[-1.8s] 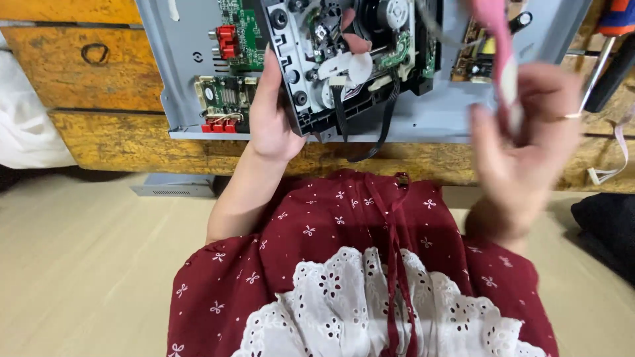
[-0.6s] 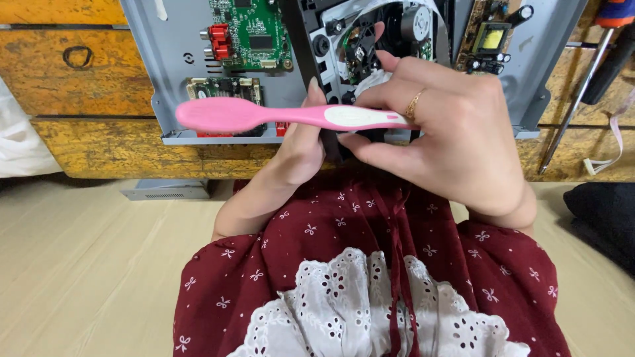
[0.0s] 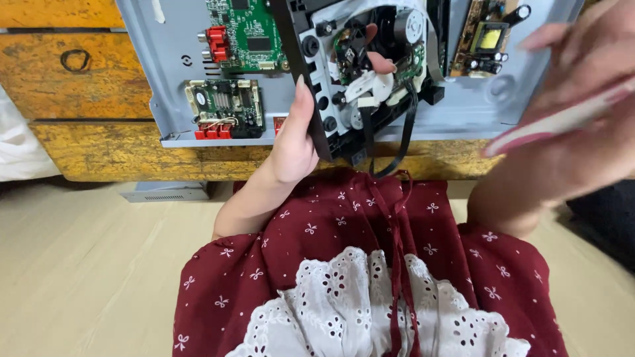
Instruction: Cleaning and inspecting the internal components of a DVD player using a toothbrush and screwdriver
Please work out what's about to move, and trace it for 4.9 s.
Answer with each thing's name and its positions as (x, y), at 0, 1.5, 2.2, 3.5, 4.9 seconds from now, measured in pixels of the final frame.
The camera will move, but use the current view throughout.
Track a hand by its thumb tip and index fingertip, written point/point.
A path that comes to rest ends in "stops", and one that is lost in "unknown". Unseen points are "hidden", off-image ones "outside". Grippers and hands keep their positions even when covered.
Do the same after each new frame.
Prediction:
black DVD drive mechanism: (362, 60) (346, 40) (361, 47) (362, 30) (392, 43)
pink and white toothbrush: (585, 111) (392, 140) (432, 169) (484, 167) (438, 149)
left hand: (307, 80)/(360, 35) (288, 91)/(327, 52) (282, 75)/(342, 34) (279, 74)/(306, 45) (312, 68)/(364, 25)
right hand: (634, 82)/(565, 87) (372, 136)/(365, 139) (390, 117)/(365, 143) (492, 146)/(437, 144) (437, 114)/(454, 103)

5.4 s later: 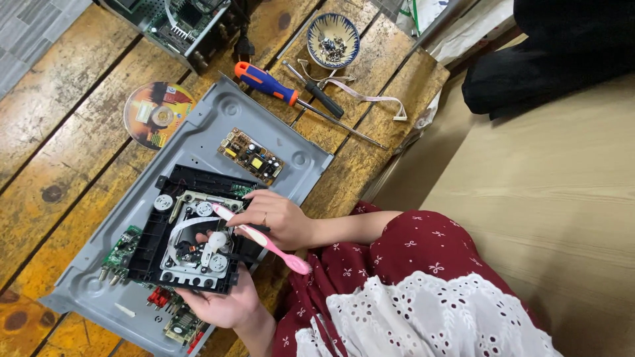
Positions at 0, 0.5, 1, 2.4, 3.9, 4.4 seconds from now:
black DVD drive mechanism: (198, 230) (198, 228) (195, 229) (182, 234) (181, 253) (184, 250)
pink and white toothbrush: (261, 239) (261, 238) (261, 236) (237, 193) (235, 184) (235, 184)
blue and orange screwdriver: (306, 105) (306, 105) (306, 105) (306, 105) (282, 104) (307, 85)
left hand: (176, 283)/(180, 242) (176, 282)/(177, 243) (176, 281)/(174, 242) (161, 278)/(168, 242) (187, 282)/(159, 272) (189, 281)/(162, 270)
right hand: (238, 234)/(232, 225) (238, 234)/(232, 225) (236, 233)/(230, 223) (245, 209)/(238, 219) (268, 110)/(269, 94) (325, 112)/(310, 104)

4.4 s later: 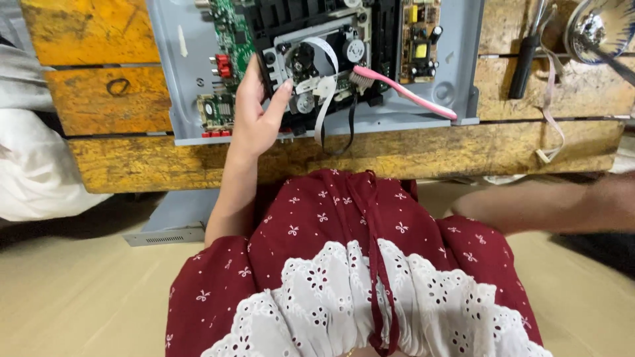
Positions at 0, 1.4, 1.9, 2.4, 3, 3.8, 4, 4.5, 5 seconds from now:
black DVD drive mechanism: (317, 55) (317, 55) (315, 55) (307, 55) (311, 53) (338, 55) stops
blue and orange screwdriver: (610, 61) (520, 175) (466, 180) (466, 189) (474, 176) (490, 185) (489, 189) (489, 183) (486, 185)
right hand: (608, 108)/(617, 83) (529, 200)/(542, 172) (466, 199)/(466, 183) (474, 220)/(454, 209) (518, 210)/(482, 206) (545, 240)/(512, 221) (552, 248)/(517, 229) (547, 243)/(512, 223) (539, 244)/(508, 225)

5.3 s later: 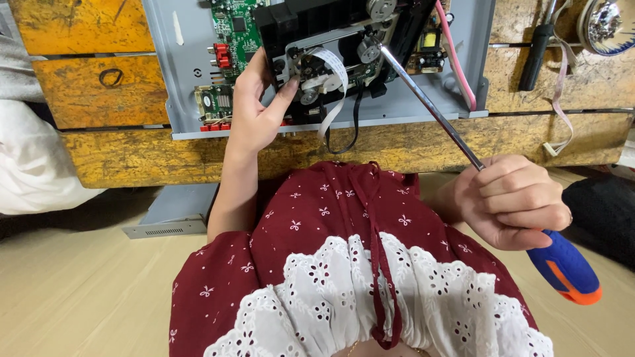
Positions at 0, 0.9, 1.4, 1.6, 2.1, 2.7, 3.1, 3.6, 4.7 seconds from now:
black DVD drive mechanism: (339, 46) (339, 45) (339, 46) (339, 46) (340, 46) (343, 49) (340, 48) (351, 52) (310, 47)
blue and orange screwdriver: (494, 181) (522, 182) (531, 181) (527, 180) (543, 168) (550, 168) (530, 179) (487, 182) (576, 205)
left hand: (297, 82)/(292, 45) (299, 86)/(295, 52) (301, 84)/(296, 54) (301, 85)/(296, 55) (301, 84)/(297, 55) (301, 89)/(298, 58) (300, 88)/(297, 61) (301, 92)/(299, 68) (273, 82)/(274, 43)
right hand: (550, 245)/(516, 226) (536, 185)/(579, 179) (527, 202)/(561, 177) (548, 212)/(561, 167) (549, 171)/(574, 144) (551, 143)/(589, 149) (520, 154)/(572, 161) (473, 171)/(485, 175) (587, 210)/(590, 219)

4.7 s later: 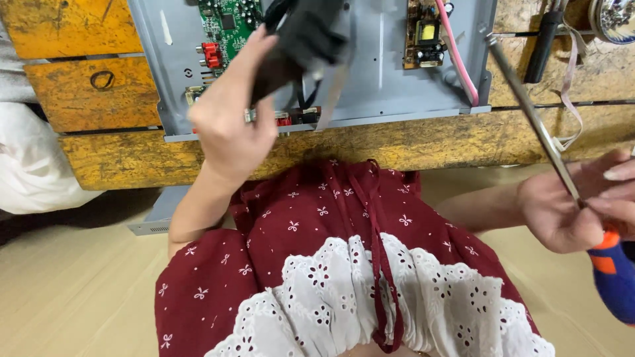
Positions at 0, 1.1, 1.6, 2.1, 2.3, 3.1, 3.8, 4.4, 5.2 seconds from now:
black DVD drive mechanism: (303, 42) (203, 55) (204, 37) (194, 25) (195, 33) (349, 46) (362, 36) stops
blue and orange screwdriver: (580, 203) (368, 3) (546, 29) (553, 75) (556, 92) (555, 125) (549, 123) (541, 125) (536, 126)
left hand: (265, 79)/(265, 38) (183, 104)/(162, 89) (188, 100)/(163, 78) (153, 98)/(119, 74) (198, 97)/(159, 86) (351, 97)/(362, 90) (352, 90)/(366, 54) (346, 104)/(362, 56) (349, 84)/(351, 55)
right hand: (592, 209)/(595, 218) (359, 1)/outside (497, 31)/(512, 8) (566, 41)/(607, 16) (523, 75)/(534, 64) (537, 111)/(540, 103) (565, 107)/(549, 95) (554, 109)/(536, 100) (538, 113)/(528, 102)

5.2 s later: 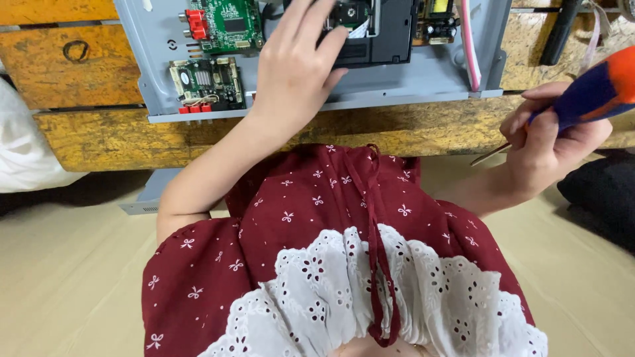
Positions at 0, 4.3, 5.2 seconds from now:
black DVD drive mechanism: (352, 12) outside outside
blue and orange screwdriver: (541, 120) (408, 134) (412, 137)
left hand: (340, 66)/(343, 33) outside (349, 87)/(365, 44)
right hand: (544, 106)/(534, 94) (395, 159)/(380, 152) (403, 159)/(398, 155)

